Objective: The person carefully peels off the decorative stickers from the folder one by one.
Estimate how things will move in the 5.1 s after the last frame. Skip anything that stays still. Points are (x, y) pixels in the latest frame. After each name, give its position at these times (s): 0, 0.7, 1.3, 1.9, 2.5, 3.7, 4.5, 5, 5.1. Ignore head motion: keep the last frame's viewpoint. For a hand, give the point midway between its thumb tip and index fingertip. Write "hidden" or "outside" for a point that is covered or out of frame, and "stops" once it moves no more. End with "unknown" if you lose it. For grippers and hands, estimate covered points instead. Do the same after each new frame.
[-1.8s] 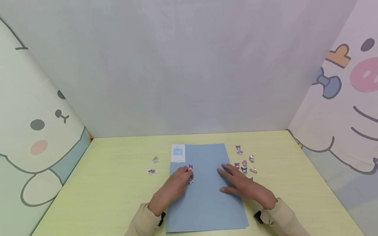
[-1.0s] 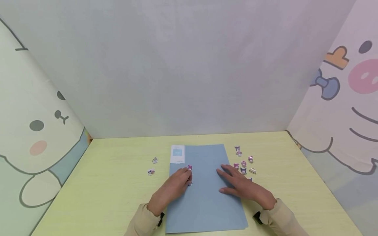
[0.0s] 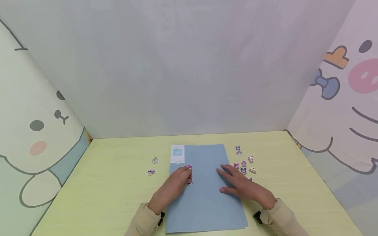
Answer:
dark purple cartoon sticker: (190, 183) (188, 184) (178, 183) (169, 183) (161, 184) (154, 184) hidden hidden hidden
left hand: (190, 183) (187, 181) (177, 181) (168, 181) (161, 182) (153, 184) (163, 174) (170, 171) (171, 171)

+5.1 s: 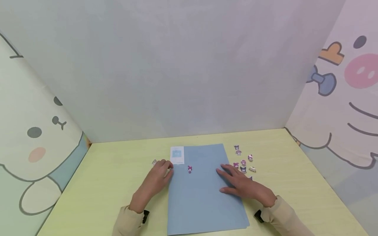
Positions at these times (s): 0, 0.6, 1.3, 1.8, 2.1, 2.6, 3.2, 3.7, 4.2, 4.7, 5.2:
left hand: (171, 173) (179, 170) (185, 170) (188, 172) stops

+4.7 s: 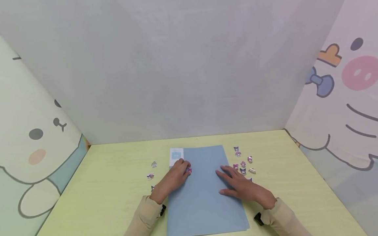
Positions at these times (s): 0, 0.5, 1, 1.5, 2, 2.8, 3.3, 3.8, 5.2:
pink bunny sticker: (190, 170) (190, 171) (189, 172) (190, 172) (189, 172) (185, 175) (180, 177) (175, 177) (157, 183)
left hand: (190, 172) (189, 172) (188, 170) (189, 171) (190, 173) (184, 174) (180, 174) (173, 177) (157, 182)

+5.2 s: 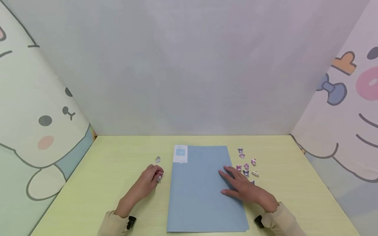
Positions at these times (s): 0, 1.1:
pink bunny sticker: (159, 178) (147, 178)
left hand: (160, 177) (149, 182)

